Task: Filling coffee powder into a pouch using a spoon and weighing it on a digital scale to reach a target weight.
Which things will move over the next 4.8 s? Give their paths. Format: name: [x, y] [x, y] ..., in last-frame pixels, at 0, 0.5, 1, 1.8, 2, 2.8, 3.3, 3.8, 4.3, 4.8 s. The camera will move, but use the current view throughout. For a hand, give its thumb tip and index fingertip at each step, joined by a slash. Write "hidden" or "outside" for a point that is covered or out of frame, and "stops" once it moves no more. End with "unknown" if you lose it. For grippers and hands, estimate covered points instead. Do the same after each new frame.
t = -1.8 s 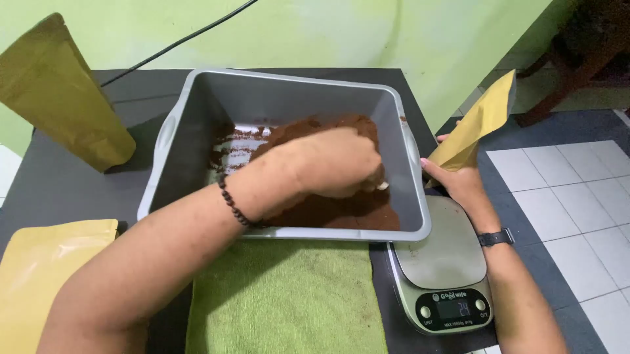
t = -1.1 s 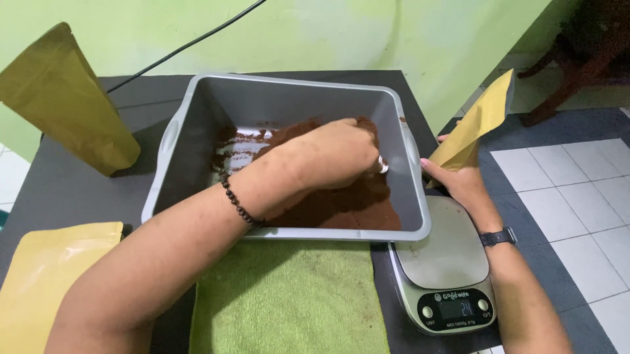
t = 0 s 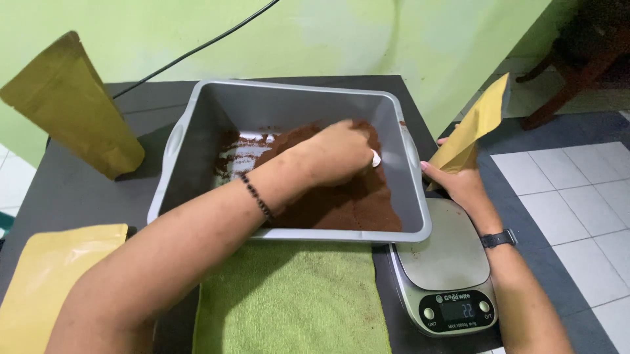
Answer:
white plastic spoon: [374, 158] [371, 148] [374, 141] [375, 135] [371, 134] [371, 129] [366, 131] [367, 118] [370, 125] [372, 135]
left hand: [358, 164]/[357, 162] [357, 166]/[356, 160] [366, 155]/[364, 155] [361, 147]/[359, 143] [360, 150]/[355, 146] [360, 144]/[352, 137] [357, 150]/[351, 146] [359, 138]/[350, 134] [352, 144]/[354, 138] [355, 147]/[355, 144]

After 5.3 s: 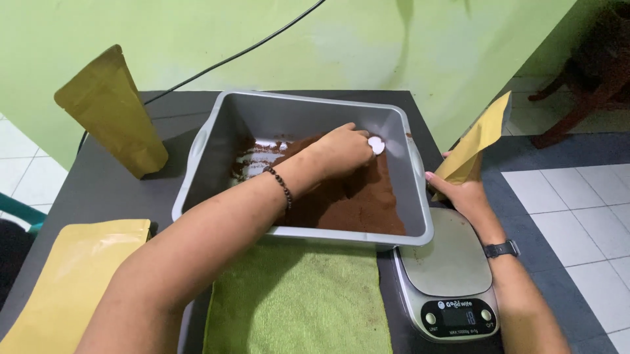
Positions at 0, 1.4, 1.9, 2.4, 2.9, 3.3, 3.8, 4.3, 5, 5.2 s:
white plastic spoon: [374, 145] [376, 148] [381, 154] [384, 167] [383, 178] [388, 188] [384, 194] [387, 211] [379, 174] [377, 173]
left hand: [363, 163]/[358, 159] [368, 169]/[364, 162] [372, 167]/[368, 161] [371, 176]/[366, 170] [372, 194]/[365, 183] [371, 194]/[365, 183] [373, 209]/[361, 197] [380, 217]/[369, 214] [389, 167]/[386, 176] [380, 179]/[382, 177]

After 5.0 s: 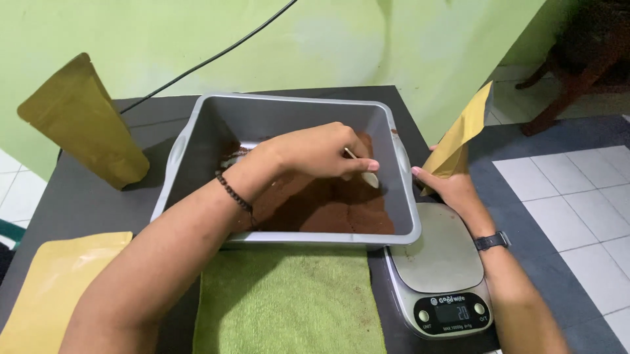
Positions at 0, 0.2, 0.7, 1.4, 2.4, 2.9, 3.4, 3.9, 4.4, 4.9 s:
white plastic spoon: [364, 172] [362, 171] [354, 166] [357, 198] [360, 193] [359, 178] [360, 166] [358, 177] [358, 171] [357, 164]
left hand: [374, 165]/[372, 174] [365, 178]/[369, 175] [339, 149]/[345, 162] [346, 183]/[335, 187] [347, 178]/[331, 179] [349, 163]/[329, 168] [343, 157]/[331, 158] [343, 169]/[330, 170] [342, 164]/[331, 167] [339, 155]/[329, 158]

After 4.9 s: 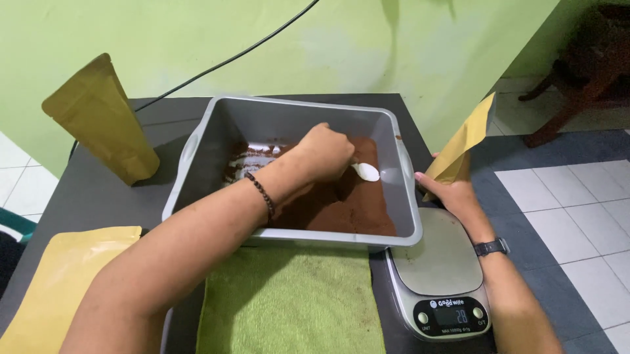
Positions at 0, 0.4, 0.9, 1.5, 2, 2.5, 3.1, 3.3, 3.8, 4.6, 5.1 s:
white plastic spoon: [360, 169] [360, 168] [360, 161] [360, 156] [359, 150] [359, 144] [360, 143] [362, 140] [360, 149] [364, 149] [362, 154]
left hand: [344, 160]/[334, 163] [343, 163]/[334, 165] [341, 157]/[334, 161] [336, 152]/[335, 155] [333, 151]/[334, 151] [335, 148]/[334, 147] [337, 147]/[339, 144] [339, 144]/[341, 139] [340, 149]/[341, 144] [342, 159]/[357, 141] [344, 154]/[358, 147]

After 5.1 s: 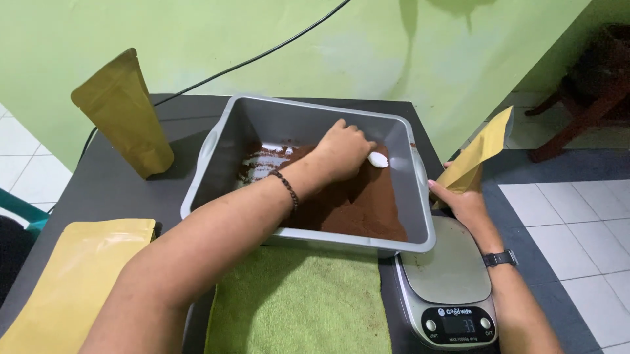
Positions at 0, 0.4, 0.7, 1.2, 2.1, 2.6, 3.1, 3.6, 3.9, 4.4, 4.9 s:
white plastic spoon: [374, 157] [376, 161] [376, 166] [377, 168] [380, 175] [381, 186] [384, 196] [383, 191] [377, 189] [379, 173] [381, 156]
left hand: [357, 157]/[370, 150] [360, 156]/[372, 152] [359, 163]/[369, 159] [360, 161]/[365, 160] [362, 167]/[364, 166] [365, 176]/[367, 176] [369, 181]/[370, 183] [368, 185]/[368, 177] [359, 178]/[362, 176] [361, 163]/[367, 163] [366, 152]/[372, 145]

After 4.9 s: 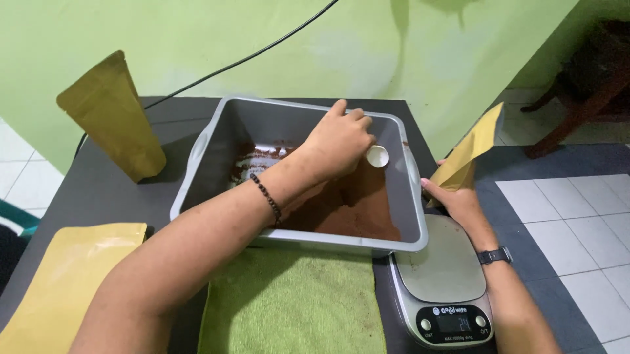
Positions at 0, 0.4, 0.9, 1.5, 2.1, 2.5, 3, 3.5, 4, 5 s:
white plastic spoon: [374, 153] [367, 167] [370, 157] [365, 155] [366, 147] [374, 138] [365, 156] [367, 158] [376, 157] [367, 177]
left hand: [358, 150]/[365, 143] [348, 163]/[350, 159] [350, 150]/[356, 148] [348, 151]/[353, 146] [341, 155]/[353, 145] [347, 145]/[358, 138] [343, 155]/[351, 152] [347, 152]/[350, 151] [354, 153]/[359, 151] [349, 166]/[351, 167]

